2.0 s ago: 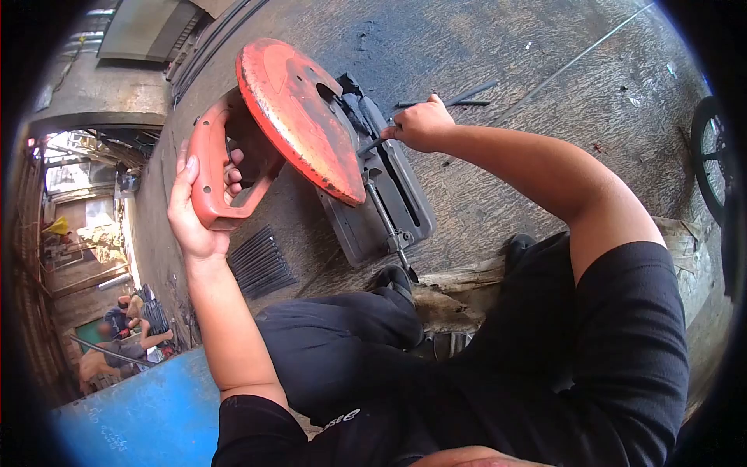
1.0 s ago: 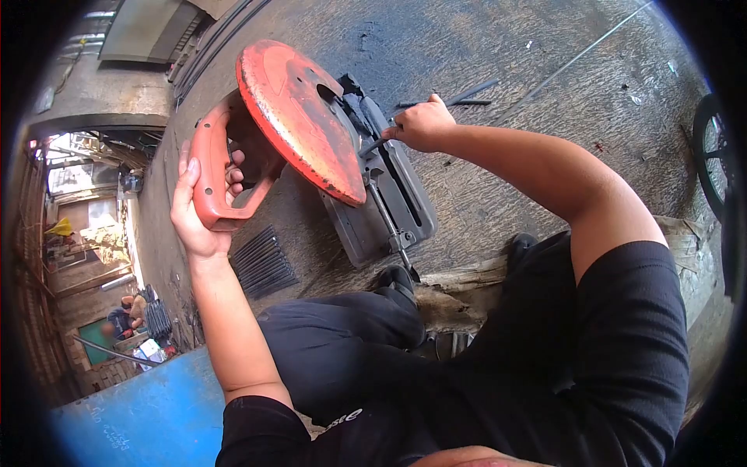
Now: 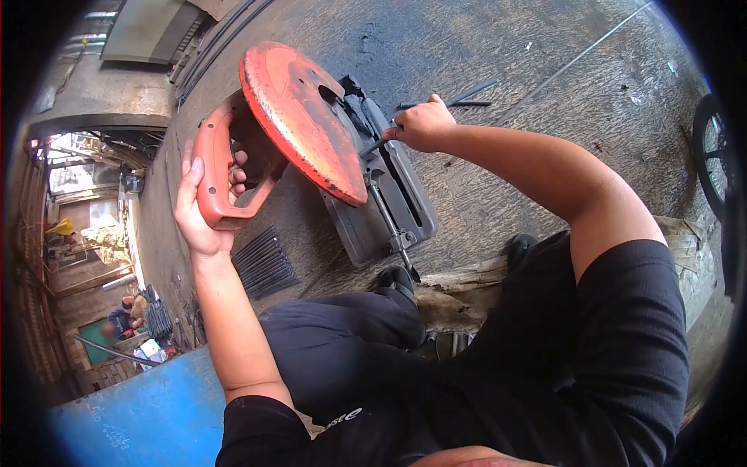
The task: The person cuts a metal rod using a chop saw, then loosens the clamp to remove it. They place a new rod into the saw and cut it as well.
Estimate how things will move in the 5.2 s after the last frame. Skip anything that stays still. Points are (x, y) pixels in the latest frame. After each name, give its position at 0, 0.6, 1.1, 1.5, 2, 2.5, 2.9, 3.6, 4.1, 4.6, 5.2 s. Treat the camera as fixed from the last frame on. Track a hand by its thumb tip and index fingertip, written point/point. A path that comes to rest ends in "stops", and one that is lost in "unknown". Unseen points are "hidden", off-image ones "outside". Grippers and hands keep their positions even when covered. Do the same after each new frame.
short dark metal rod: (427, 114) (427, 115) (428, 116) (427, 116) (443, 88) (246, 266) (210, 373) (207, 377) (219, 381) (208, 387) (211, 393)
left hand: (193, 162)/(210, 137) (193, 161)/(212, 136) (194, 161)/(212, 136) (194, 162)/(213, 135) (196, 162)/(187, 147) (162, 317)/(178, 278) (165, 376)/(172, 353) (170, 398)/(178, 383) (189, 411)/(190, 395) (170, 399)/(168, 381) (170, 406)/(166, 385)
right hand: (385, 138)/(409, 135) (386, 139)/(409, 135) (387, 140)/(409, 136) (385, 140)/(408, 136) (405, 77)/(427, 97) (201, 213)/(248, 273) (203, 352)/(217, 354) (258, 382)/(249, 372) (266, 377)/(252, 371) (258, 404)/(250, 378) (263, 402)/(253, 386)

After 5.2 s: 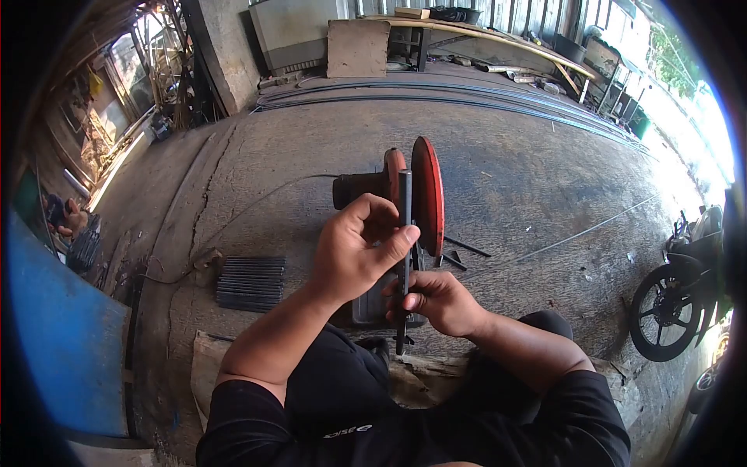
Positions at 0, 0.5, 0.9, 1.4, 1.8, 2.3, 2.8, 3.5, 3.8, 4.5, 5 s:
short dark metal rod: (404, 259) (402, 262) (399, 266) (395, 267) (382, 270) (385, 272) (382, 275) (448, 204) (415, 208) (390, 232) (377, 265)
left hand: (414, 230)/(400, 222) (420, 236)/(399, 221) (412, 227)/(392, 216) (311, 170)/(388, 171) (301, 175)/(403, 173) (301, 178)/(411, 177) (304, 180)/(414, 182) (416, 225)/(425, 194) (398, 199)/(406, 194) (374, 183)/(376, 189) (316, 174)/(392, 180)
right hand: (401, 303)/(387, 295) (401, 299)/(379, 293) (402, 300)/(379, 297) (397, 311)/(391, 299) (384, 310)/(386, 295) (386, 302)/(374, 298) (383, 315)/(382, 300) (474, 194)/(463, 198) (443, 218)/(429, 232) (389, 266)/(384, 264) (378, 286)/(364, 289)

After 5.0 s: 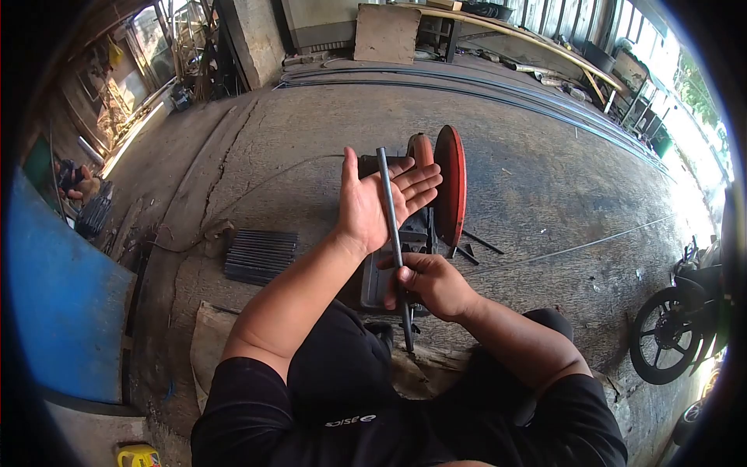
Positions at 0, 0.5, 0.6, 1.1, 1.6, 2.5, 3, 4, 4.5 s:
short dark metal rod: (397, 248) (425, 227) (432, 224) (494, 246) (448, 275) stops
left hand: (343, 148)/(421, 162) (426, 183)/(431, 182) (434, 179)/(440, 182) (459, 159)/(459, 157) (439, 147)/(427, 154) (440, 149)/(433, 145) stops
right hand: (397, 269)/(381, 271) (420, 244)/(416, 248) (442, 226)/(429, 235) (501, 230)/(493, 234) (453, 262)/(448, 267) (449, 266)/(447, 273) (445, 266)/(444, 272) stops

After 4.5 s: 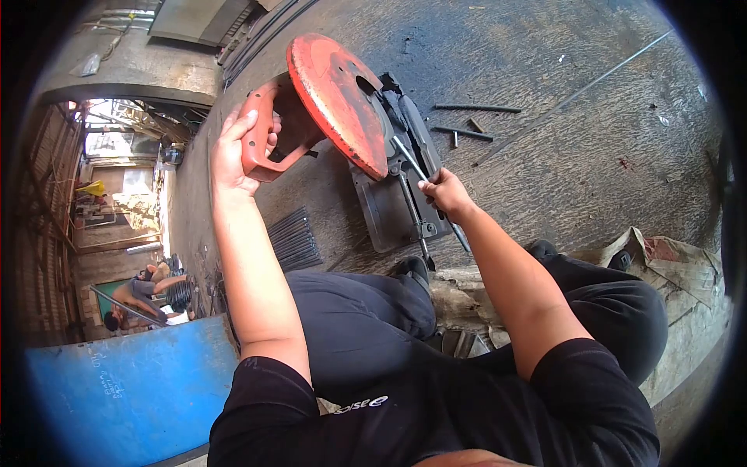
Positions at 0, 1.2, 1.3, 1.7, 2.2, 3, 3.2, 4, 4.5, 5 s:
short dark metal rod: (433, 191) (426, 202) (425, 203) (424, 204) (432, 194) (430, 198) (437, 191) (434, 195) (435, 193) (431, 198)
right hand: (417, 183)/(428, 185) (415, 190)/(423, 195) (415, 191)/(422, 196) (417, 189)/(419, 198) (422, 181)/(424, 187) (423, 182)/(419, 195) (423, 177)/(427, 189) stops

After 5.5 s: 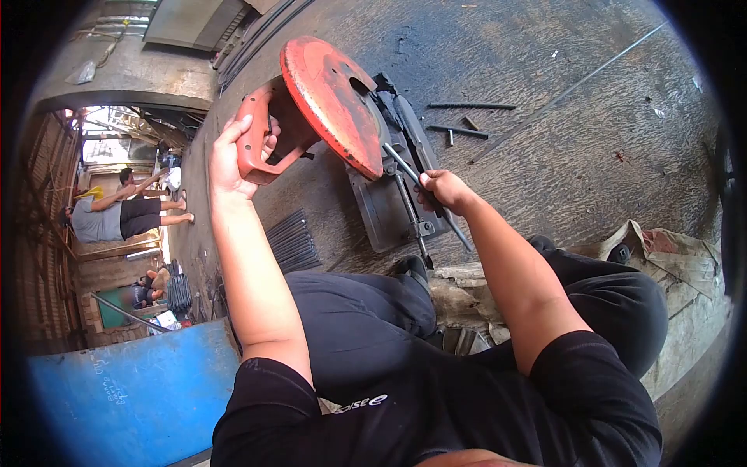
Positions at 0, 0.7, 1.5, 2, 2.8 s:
short dark metal rod: (430, 194) (452, 113) (444, 114) stops
right hand: (418, 176)/(419, 189) (423, 119)/(433, 122) (418, 120)/(428, 124) stops

